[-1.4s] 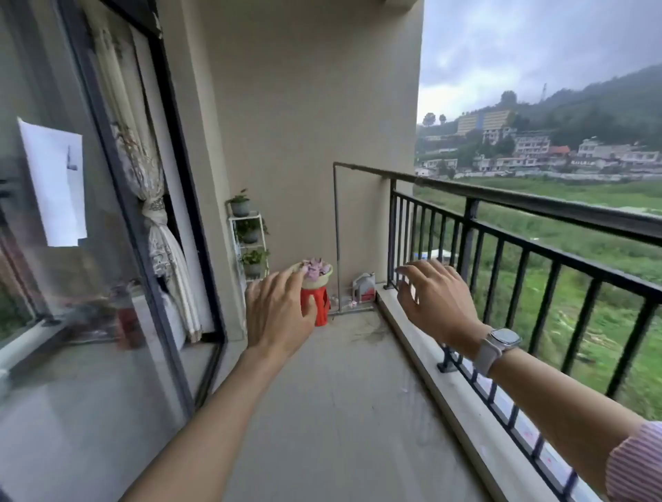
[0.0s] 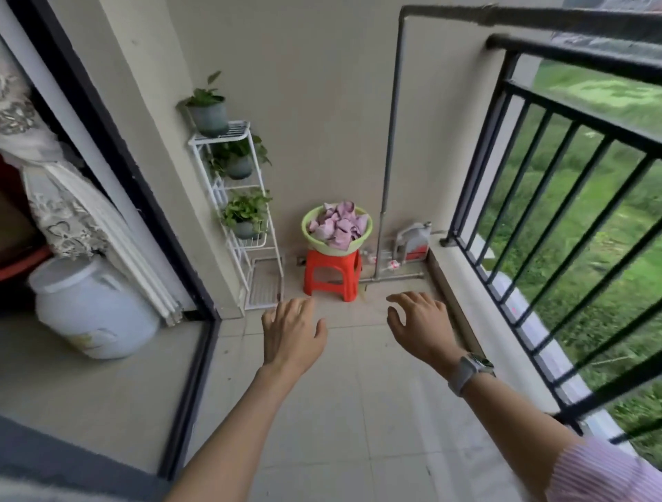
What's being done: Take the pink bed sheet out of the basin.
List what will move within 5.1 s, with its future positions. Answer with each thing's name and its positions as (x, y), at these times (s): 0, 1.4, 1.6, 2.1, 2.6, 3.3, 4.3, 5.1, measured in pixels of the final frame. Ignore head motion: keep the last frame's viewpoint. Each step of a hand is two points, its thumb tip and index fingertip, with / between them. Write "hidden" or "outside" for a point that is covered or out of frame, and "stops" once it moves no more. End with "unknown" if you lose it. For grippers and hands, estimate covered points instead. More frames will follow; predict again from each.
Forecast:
pink floral bed sheet: (337, 225) (337, 225) (334, 220) (334, 216) (333, 224) (331, 203) (329, 203) (327, 180)
left hand: (319, 318)/(312, 302) (318, 208)/(316, 206) (322, 217)/(319, 214) (327, 217)/(328, 210) (324, 211)/(325, 211) (331, 195)/(334, 189) (326, 182)/(330, 176) (331, 162)/(327, 161)
right hand: (390, 306)/(387, 294) (334, 212)/(334, 204) (329, 229)/(327, 217) (336, 209)/(337, 206) (332, 222)/(338, 215) (338, 184)/(335, 182) (333, 193)/(338, 187) (337, 156)/(336, 156)

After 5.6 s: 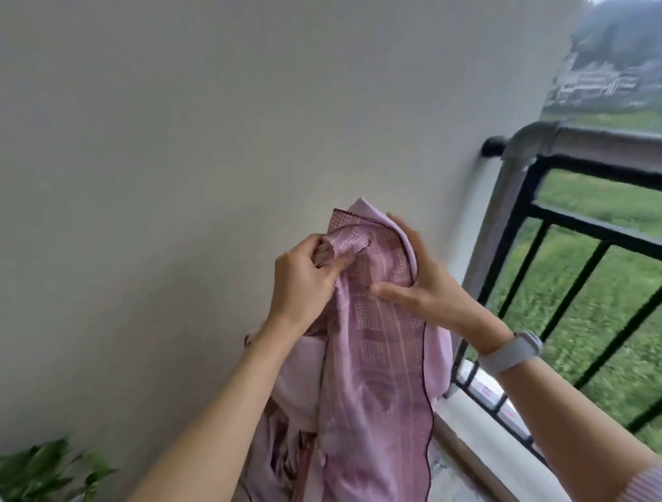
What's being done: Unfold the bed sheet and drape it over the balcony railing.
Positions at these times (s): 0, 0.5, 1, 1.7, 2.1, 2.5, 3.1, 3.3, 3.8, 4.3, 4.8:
pink floral bed sheet: (357, 367) (473, 315) outside outside outside outside hidden outside hidden hidden hidden
left hand: (354, 253)/(336, 260) (460, 161)/(454, 159) outside unknown
right hand: (367, 283)/(382, 218) (506, 188)/(557, 92) outside unknown

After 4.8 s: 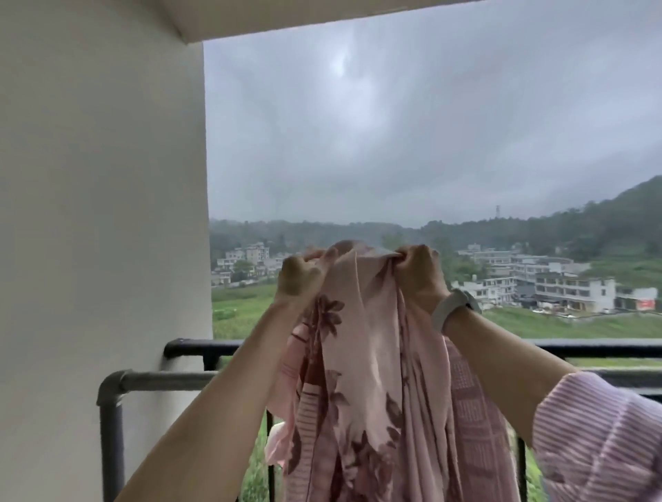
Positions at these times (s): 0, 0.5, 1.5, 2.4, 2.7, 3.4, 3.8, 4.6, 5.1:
pink floral bed sheet: (378, 388) (387, 471) (378, 493) (303, 498) outside (302, 460) (287, 447) (268, 485) (272, 482)
left hand: (339, 250)/(334, 247) (324, 341)/(320, 338) (293, 378)/(270, 362) (190, 382)/(209, 374) (228, 396)/(224, 398) (215, 378)/(223, 374) (206, 336)/(201, 332) (143, 355)/(138, 358) (181, 345)/(182, 343)
right hand: (399, 263)/(393, 273) (348, 396)/(339, 362) (306, 400)/(293, 361) (255, 366)/(252, 349) (271, 390)/(247, 373) (249, 284)/(242, 298) (249, 315)/(253, 280) (255, 301)/(252, 301) (239, 341)/(236, 333)

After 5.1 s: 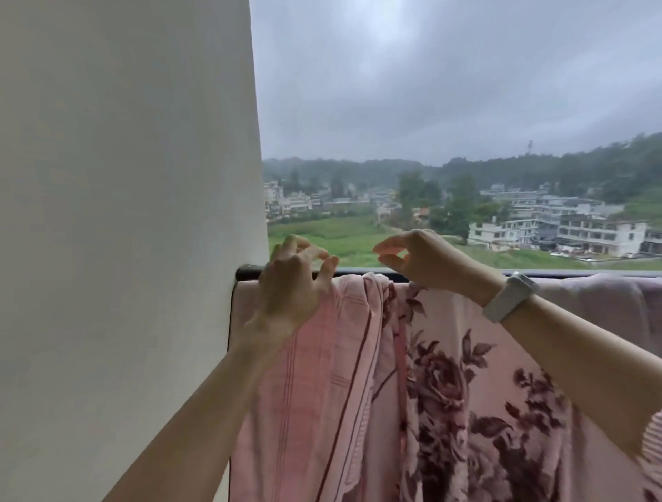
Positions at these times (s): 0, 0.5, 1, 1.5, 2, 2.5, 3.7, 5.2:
pink floral bed sheet: (440, 388) (430, 401) (505, 381) (551, 362) (570, 389) outside (570, 409) (467, 409)
left hand: (330, 257)/(323, 256) (453, 320)/(446, 291) (566, 278)/(531, 245) (593, 248)/(576, 240) (620, 296)/(626, 291) outside (415, 319)/(399, 280) (296, 308)/(284, 305)
right hand: (382, 256)/(372, 249) (544, 322)/(535, 283) (617, 224)/(611, 226) outside/(642, 241) outside outside (534, 311)/(517, 279) (381, 279)/(381, 281)

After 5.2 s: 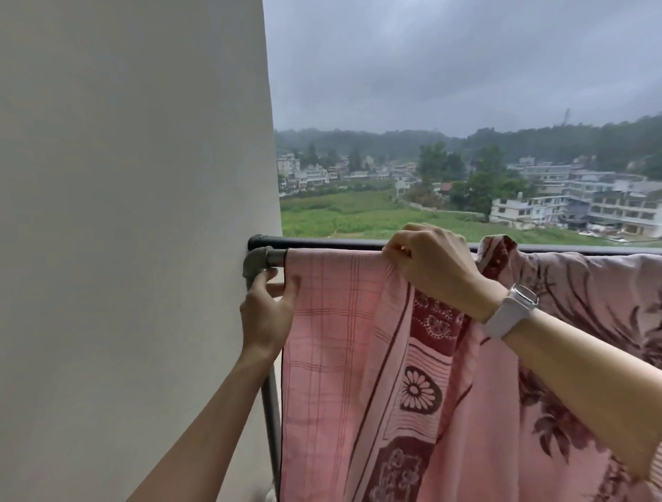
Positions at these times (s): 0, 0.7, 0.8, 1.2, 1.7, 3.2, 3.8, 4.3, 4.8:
pink floral bed sheet: (465, 378) (425, 371) (439, 370) (467, 374) (480, 371) (648, 392) (611, 392) (626, 380) (655, 385)
left hand: (296, 274)/(285, 271) (274, 241)/(271, 250) (272, 244)/(266, 238) (329, 256)/(325, 249) (316, 264)/(313, 248) (530, 249)/(499, 255) (524, 252)/(503, 258) (526, 253)/(502, 245) (516, 252)/(507, 243)
right hand: (384, 246)/(384, 249) (347, 202)/(345, 207) (342, 214)/(335, 220) (395, 269)/(395, 247) (452, 275)/(460, 255) outside (632, 256)/(621, 222) outside outside

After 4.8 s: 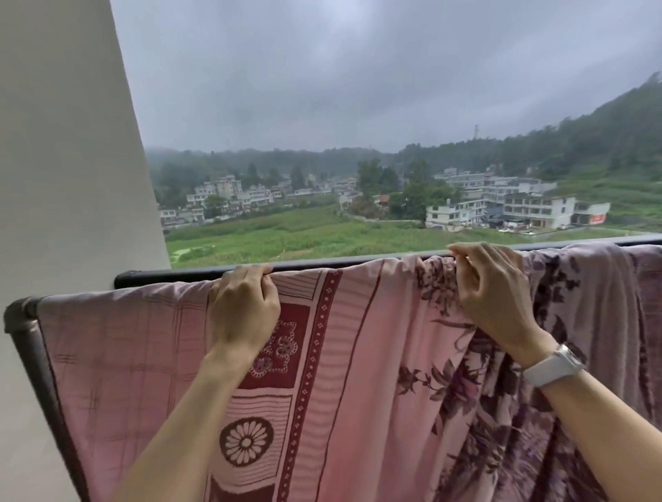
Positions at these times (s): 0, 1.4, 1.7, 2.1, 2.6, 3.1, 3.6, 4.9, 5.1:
pink floral bed sheet: (362, 378) (574, 352) (589, 370) (573, 368) outside outside outside outside outside
left hand: (265, 276)/(268, 267) (633, 224)/(622, 221) (609, 257)/(596, 247) (633, 266)/(603, 245) outside outside outside outside outside
right hand: (456, 258)/(450, 249) outside (648, 260)/(630, 235) outside/(661, 253) outside outside outside outside outside

